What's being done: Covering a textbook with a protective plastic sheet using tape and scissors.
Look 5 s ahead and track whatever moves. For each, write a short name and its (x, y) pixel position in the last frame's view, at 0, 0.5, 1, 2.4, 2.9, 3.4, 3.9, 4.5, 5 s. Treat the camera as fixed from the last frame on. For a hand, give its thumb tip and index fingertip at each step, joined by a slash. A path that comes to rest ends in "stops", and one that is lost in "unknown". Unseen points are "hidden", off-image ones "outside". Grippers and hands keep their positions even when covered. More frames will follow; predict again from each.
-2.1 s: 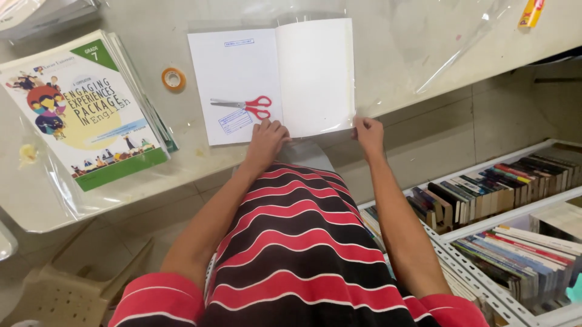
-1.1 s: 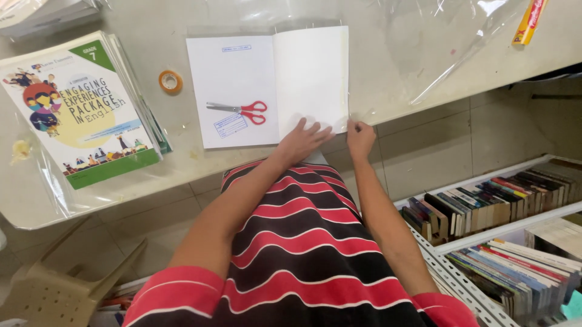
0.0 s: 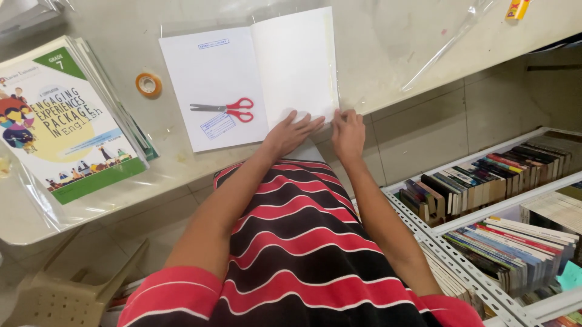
open book with white pages: (260, 82) (260, 82) (260, 79) (267, 82) (269, 80) (272, 81) (287, 71) stops
clear plastic cover sheet: (263, 82) (264, 81) (264, 80) (270, 83) (272, 81) (276, 81) (278, 73) (289, 73) (289, 73)
red-handled scissors: (226, 109) (226, 109) (226, 109) (224, 110) (242, 103) stops
left hand: (304, 136)/(324, 122) (307, 135)/(318, 110) (305, 124)/(313, 101) (276, 121)/(266, 115) (283, 139)/(276, 136) (287, 135)/(278, 129) (286, 132)/(277, 123) (167, 183)/(131, 178) (138, 174)/(132, 175)
right hand: (335, 125)/(335, 110) (338, 107)/(345, 108) (344, 109)/(346, 107) (349, 111)/(350, 108) (349, 110)/(351, 108) (350, 109)/(357, 108) (344, 114)/(345, 112) (342, 112)/(341, 109) (340, 113)/(340, 109)

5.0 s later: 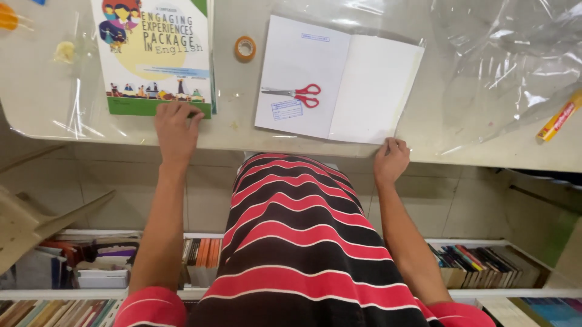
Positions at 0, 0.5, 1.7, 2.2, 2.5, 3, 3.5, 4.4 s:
small piece of clear tape: hidden hidden hidden (378, 168) (403, 177) (405, 172) (391, 171) (423, 168)
left hand: (202, 115)/(197, 113) (194, 110)/(189, 107) (272, 132)/(272, 126) (380, 174)/(383, 167) (407, 174)/(402, 173) (405, 169)/(399, 169) (399, 167)/(398, 162) (408, 148)/(405, 143)
right hand: (387, 142)/(387, 139) (373, 130)/(381, 123) (287, 103)/(269, 114) (381, 179)/(373, 165) (410, 181)/(401, 177) (410, 180)/(413, 167) (404, 170)/(401, 168) (422, 171)/(428, 174)

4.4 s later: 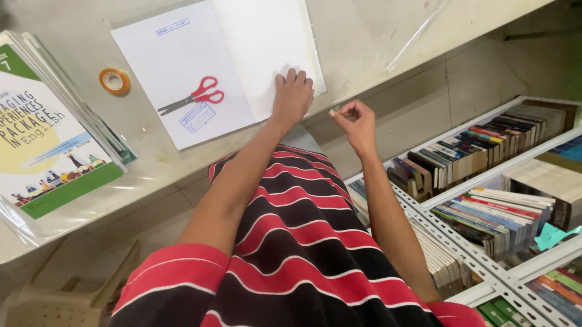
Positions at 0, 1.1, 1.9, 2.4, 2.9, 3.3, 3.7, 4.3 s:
small piece of clear tape: (334, 110) (321, 93) (322, 89) stops
left hand: (312, 93)/(308, 89) (320, 99)/(306, 101) (311, 101)/(305, 97) (311, 99)/(303, 95) (309, 95)/(304, 91) (304, 93)/(300, 91) (301, 92)/(295, 89) (297, 106)/(294, 85)
right hand: (333, 114)/(342, 115) (318, 96)/(329, 93) (324, 89)/(326, 87) (326, 85)/(327, 86) (325, 84)/(328, 84) (325, 83)/(329, 84) (325, 84)/(339, 85) (337, 91)/(342, 86)

